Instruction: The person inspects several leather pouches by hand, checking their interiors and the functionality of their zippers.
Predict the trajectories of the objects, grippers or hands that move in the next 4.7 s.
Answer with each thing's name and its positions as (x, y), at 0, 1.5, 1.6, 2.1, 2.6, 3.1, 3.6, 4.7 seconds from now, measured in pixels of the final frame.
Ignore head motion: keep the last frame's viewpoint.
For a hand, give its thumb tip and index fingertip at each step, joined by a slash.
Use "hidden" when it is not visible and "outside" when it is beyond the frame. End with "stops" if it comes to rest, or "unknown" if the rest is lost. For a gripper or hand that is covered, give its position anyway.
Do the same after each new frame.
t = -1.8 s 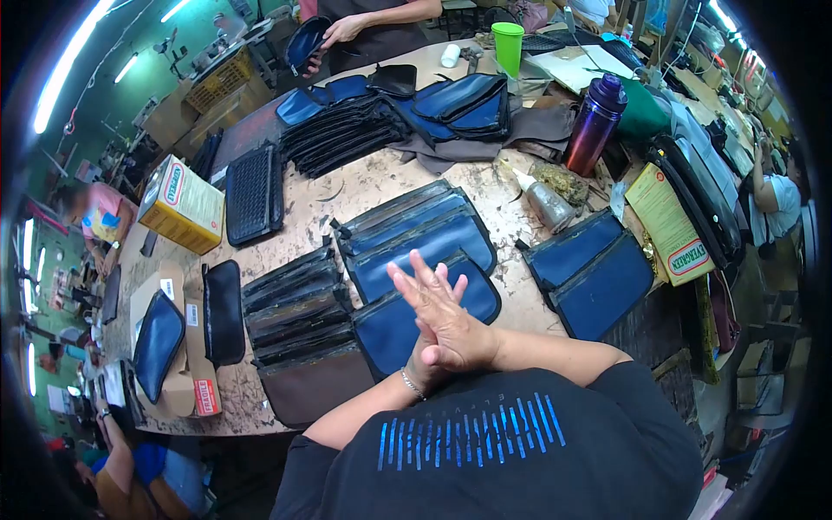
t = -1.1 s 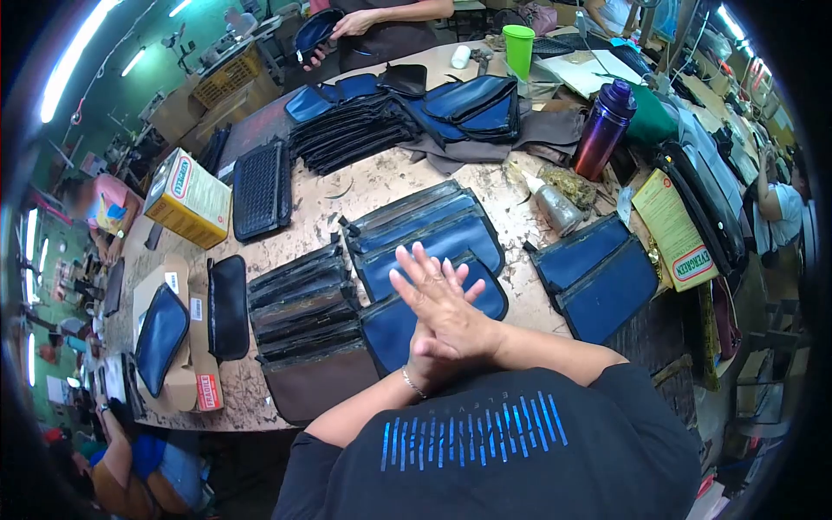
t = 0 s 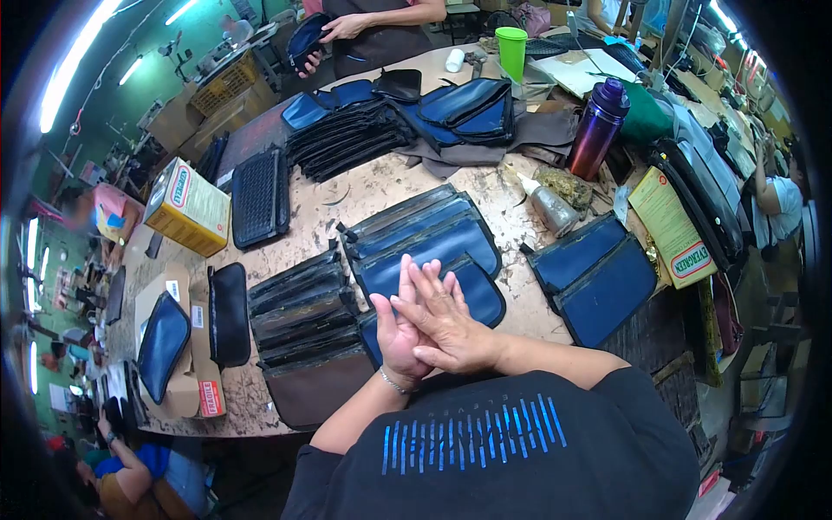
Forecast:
left hand: (369, 293)/(410, 257) (412, 324)/(446, 283) (418, 326)/(450, 284) (415, 325)/(453, 289) (415, 309)/(454, 291) (395, 299)/(453, 288) (409, 295)/(454, 290) (462, 323)/(463, 293)
right hand: (407, 356)/(390, 303) (422, 314)/(405, 327) (423, 312)/(409, 331) (422, 316)/(406, 326) (419, 307)/(399, 309) (410, 335)/(398, 288) (414, 321)/(401, 289) (466, 267)/(424, 313)

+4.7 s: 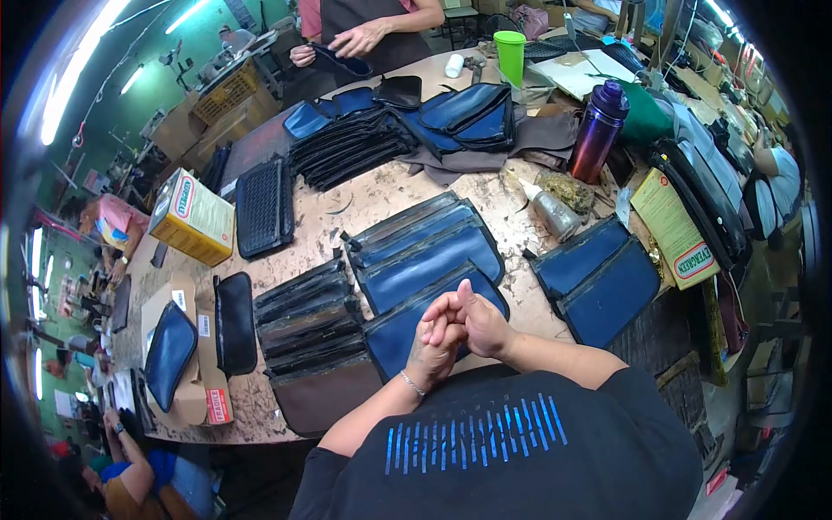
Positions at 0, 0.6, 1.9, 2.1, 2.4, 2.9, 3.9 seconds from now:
blue leather zipper pouch: (429, 318) (429, 318) (445, 327) (447, 328) (455, 328) (424, 282) (429, 300)
left hand: (466, 330)/(467, 300) (466, 324)/(464, 303) (450, 294)/(445, 271) (462, 285)/(454, 266) (480, 289)/(463, 273) (435, 308)/(425, 283) (428, 318)/(412, 300)
right hand: (468, 275)/(428, 321) (460, 279)/(427, 318) (491, 294)/(499, 280) (496, 296)/(502, 285) (493, 295)/(505, 288) (445, 296)/(422, 257) (446, 296)/(439, 288)

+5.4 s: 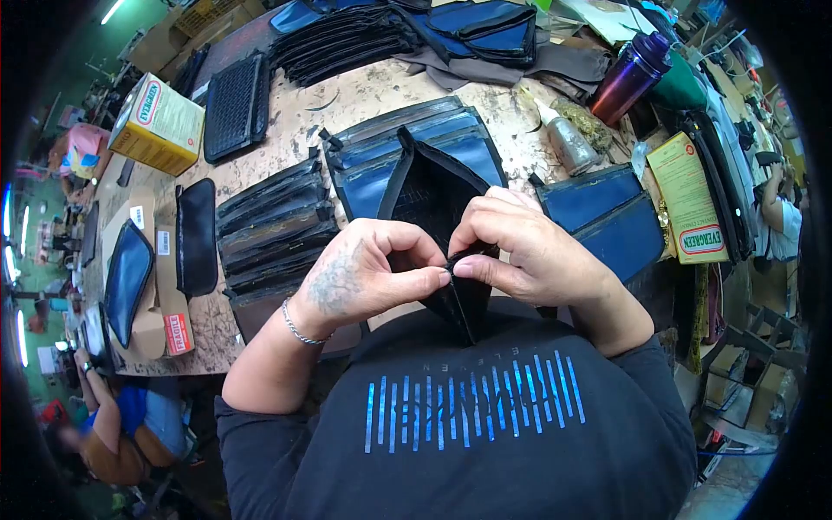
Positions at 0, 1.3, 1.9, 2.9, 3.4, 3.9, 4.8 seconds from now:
left hand: (446, 281)/(438, 277) (449, 292)/(449, 266) (401, 220)/(393, 205) (476, 200)/(468, 207) (474, 202)/(469, 200) (474, 201)/(474, 196) (481, 197)/(467, 197)
right hand: (465, 271)/(462, 254) (500, 274)/(490, 261) (504, 189)/(501, 201) (489, 194)/(488, 194) (490, 199)/(491, 199) (495, 212)/(490, 199) (508, 180)/(498, 179)

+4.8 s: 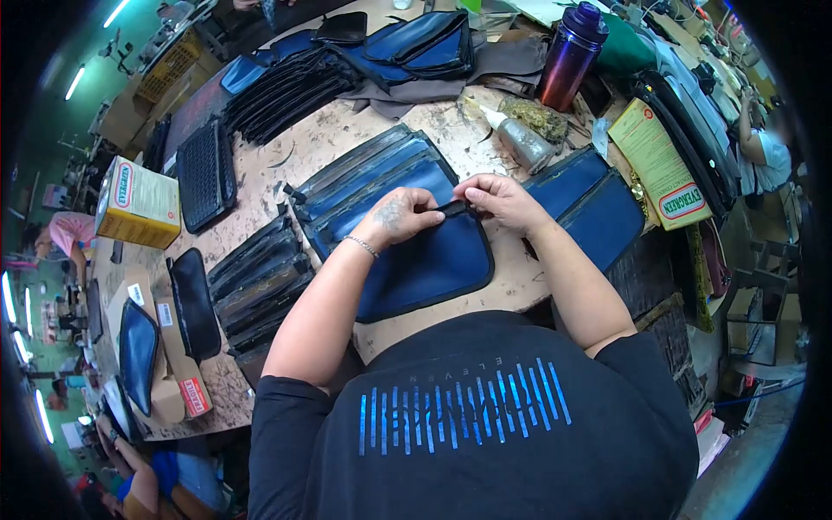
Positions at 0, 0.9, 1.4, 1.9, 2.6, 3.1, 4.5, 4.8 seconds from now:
left hand: (442, 220)/(429, 223) (396, 217)/(389, 232) (401, 224)/(400, 223) (415, 217)/(411, 218) (415, 217)/(411, 217) (413, 214)/(405, 218) (382, 236)/(381, 235) (379, 238)/(378, 234)
right hand: (463, 198)/(455, 199) (451, 192)/(445, 185) (425, 210)/(423, 205) (424, 209)/(422, 202) (423, 210)/(428, 207) (425, 206)/(438, 194) (394, 222)/(404, 218) (394, 227)/(400, 222)

